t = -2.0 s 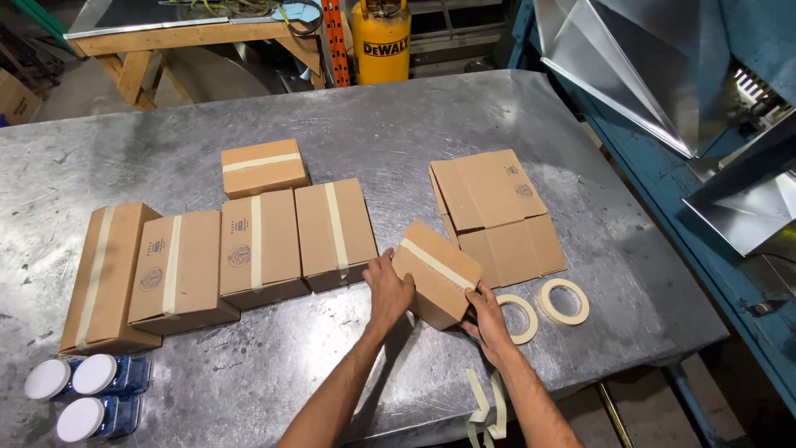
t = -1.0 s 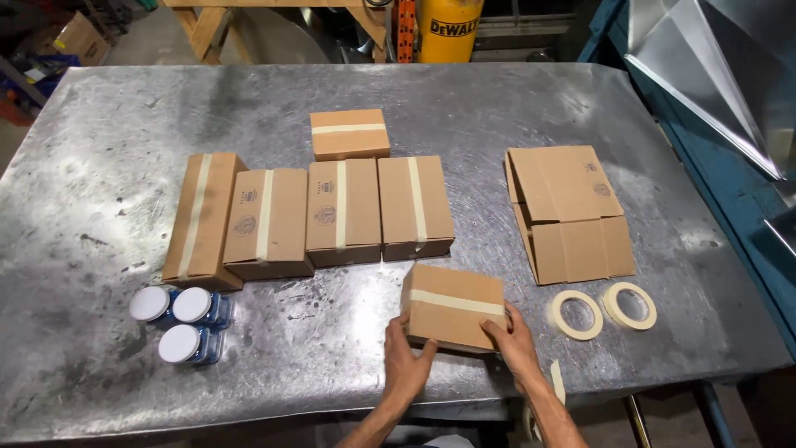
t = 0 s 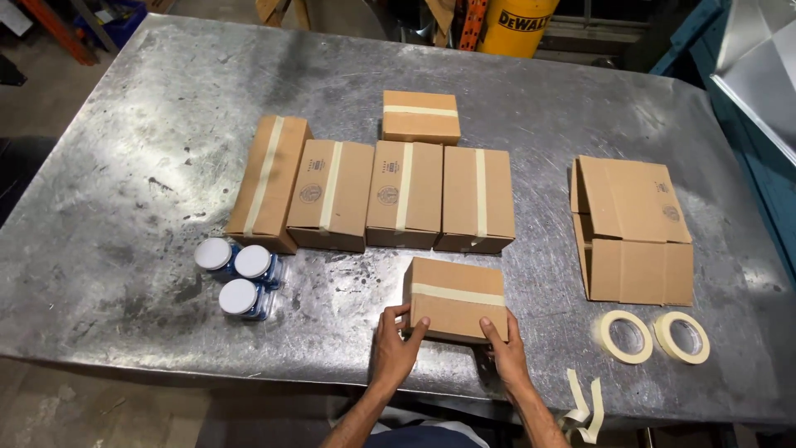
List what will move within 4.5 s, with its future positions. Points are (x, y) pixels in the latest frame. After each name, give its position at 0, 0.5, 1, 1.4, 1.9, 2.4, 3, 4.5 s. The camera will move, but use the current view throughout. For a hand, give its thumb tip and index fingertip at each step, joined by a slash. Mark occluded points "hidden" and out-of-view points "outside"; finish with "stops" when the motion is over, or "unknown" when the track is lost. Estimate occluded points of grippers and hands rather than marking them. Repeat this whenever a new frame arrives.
left hand: (422, 320)/(408, 310) (417, 313)/(407, 292) (418, 306)/(408, 284) (406, 293)/(408, 292) (405, 288)/(403, 292) (414, 287)/(406, 291) (410, 293)/(400, 292) (396, 269)/(399, 259)
right hand: (485, 322)/(497, 307) (490, 324)/(498, 310) (488, 323)/(497, 310) (488, 324)/(496, 310) (483, 327)/(512, 306) (415, 351)/(413, 321) (413, 349)/(413, 318) (423, 290)/(423, 293)

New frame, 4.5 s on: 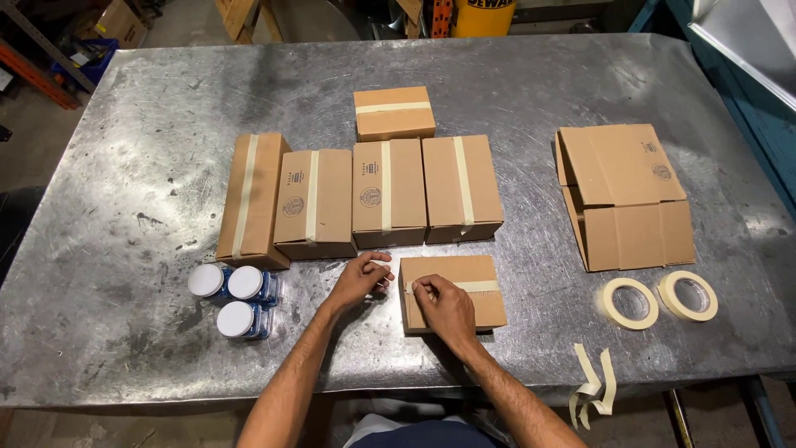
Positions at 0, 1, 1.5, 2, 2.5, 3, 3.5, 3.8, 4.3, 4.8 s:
strip of masking tape: (463, 286) (468, 283) (504, 281) (567, 287) (614, 296) (624, 432) (660, 429) (641, 394) (649, 390) (649, 392)
left hand: (388, 269)/(391, 259) (410, 273)/(402, 259) stops
right hand: (416, 287)/(417, 290) (430, 287)/(427, 289) (536, 284)/(532, 283) (615, 290)/(613, 287) (628, 307)/(627, 298) (626, 420)/(632, 433) (650, 418)/(656, 424) (647, 386)/(640, 382) (641, 375)/(630, 362) (553, 319)/(549, 304)

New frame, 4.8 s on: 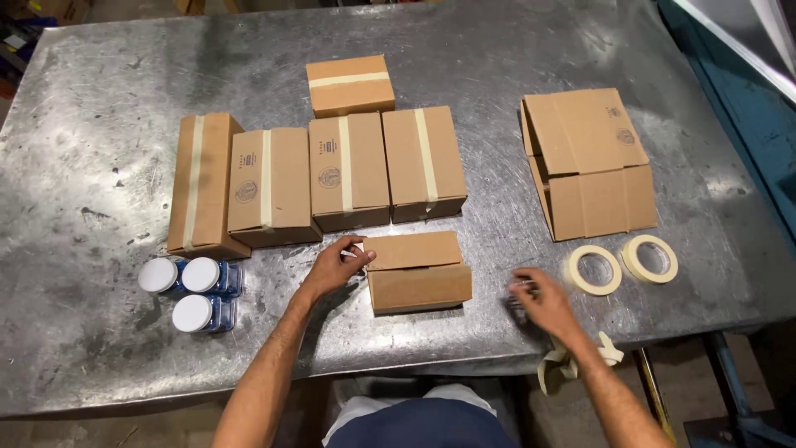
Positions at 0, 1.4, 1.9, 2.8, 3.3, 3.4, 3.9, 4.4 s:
left hand: (373, 256)/(364, 239) (410, 256)/(376, 235) (344, 272)/(338, 244) (355, 268)/(368, 231) (346, 273)/(365, 229) (344, 266)/(364, 232) (391, 272)/(383, 246) (437, 305)/(443, 261)
right hand: (520, 291)/(516, 277) (435, 284)/(460, 244) (492, 272)/(486, 245) (451, 323)/(469, 264) (446, 323)/(477, 264) (446, 328)/(482, 264) (449, 325)/(477, 267) (448, 329)/(477, 270)

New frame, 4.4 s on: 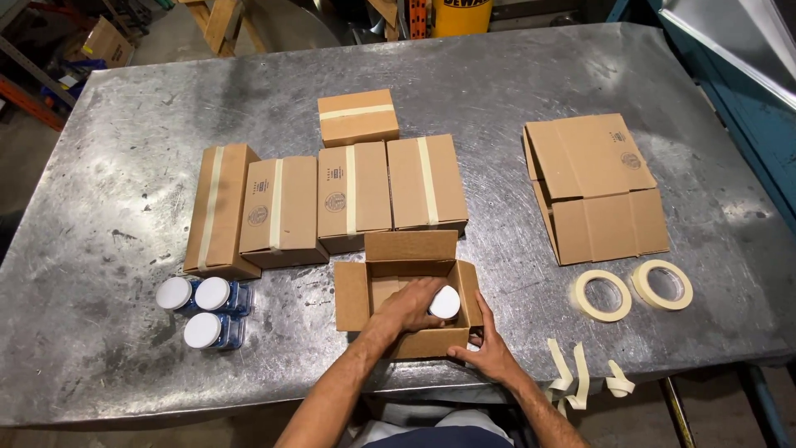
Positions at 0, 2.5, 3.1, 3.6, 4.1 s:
small cardboard box: (413, 299) (446, 284) (430, 293) (415, 309) (419, 292)
blue jar with white lid: (443, 305) (175, 326) (164, 328) stops
left hand: (437, 326)/(444, 282) (189, 332)/(154, 322) (331, 305)/(328, 283) (350, 291)/(345, 279) (349, 307)/(364, 312)
right hand: (448, 351)/(477, 291) (476, 308)/(496, 276) (507, 297)/(506, 281) (471, 325)/(477, 310) (474, 299)/(467, 287)

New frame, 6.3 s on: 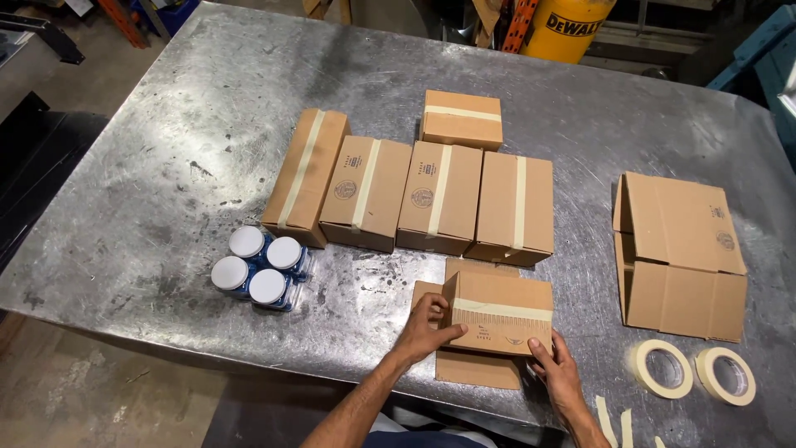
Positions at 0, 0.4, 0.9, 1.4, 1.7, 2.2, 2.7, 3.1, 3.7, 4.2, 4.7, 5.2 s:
strip of masking tape: (501, 309) (502, 310) (502, 309) (502, 312) (501, 310) (501, 312) (502, 311) (498, 312) (496, 312) (513, 311) (532, 311) (573, 306)
left hand: (463, 328)/(446, 312) (463, 328)/(447, 318) (446, 316)/(448, 301) (454, 318)/(450, 308) (452, 319)/(449, 300) (448, 310)/(448, 306) (445, 311)/(447, 307) (441, 304)/(441, 307) (446, 302)/(438, 304) (492, 292)/(482, 295) (543, 302)/(542, 297) (620, 298)/(630, 300)
right hand: (534, 342)/(540, 325) (534, 343)/(539, 325) (535, 342)/(537, 325) (533, 344)/(534, 328) (532, 342)/(534, 327) (532, 345)/(537, 327) (532, 344)/(536, 326) (531, 344)/(536, 328) (476, 366)/(483, 343) (469, 372)/(471, 337) (453, 364)/(464, 335) (448, 365)/(462, 341)

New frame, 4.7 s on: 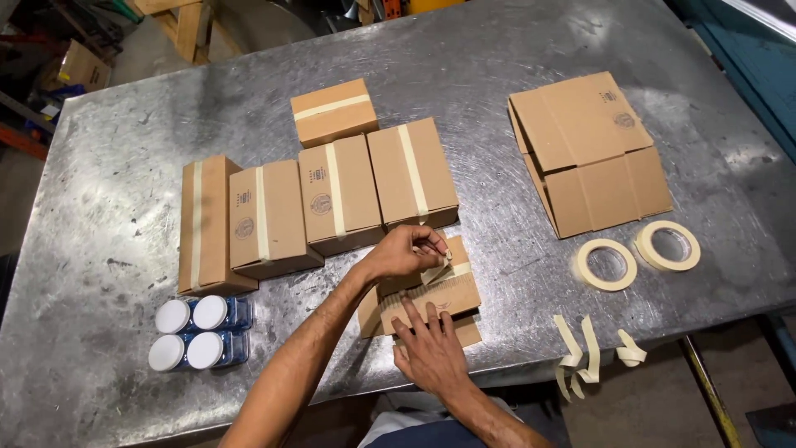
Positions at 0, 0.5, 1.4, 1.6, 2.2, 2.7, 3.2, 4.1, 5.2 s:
strip of masking tape: (445, 269) (491, 245) (540, 181) (491, 188) (291, 263) (276, 371) (275, 409) (299, 421) (291, 416)
left hand: (444, 259)/(443, 254) (513, 225)/(523, 222) (509, 168)/(516, 167) (466, 166)/(473, 164) (288, 240)/(293, 238) (255, 351)/(259, 345) (270, 436)/(281, 442) (297, 399)/(299, 385) (389, 332)/(374, 291)
right hand: (397, 347)/(395, 316) (394, 350)/(399, 322) (412, 353)/(399, 320) (410, 351)/(398, 323) (408, 352)/(395, 320) (412, 333)/(400, 315) (413, 332)/(399, 315) (417, 332)/(402, 317) (468, 306)/(472, 272)

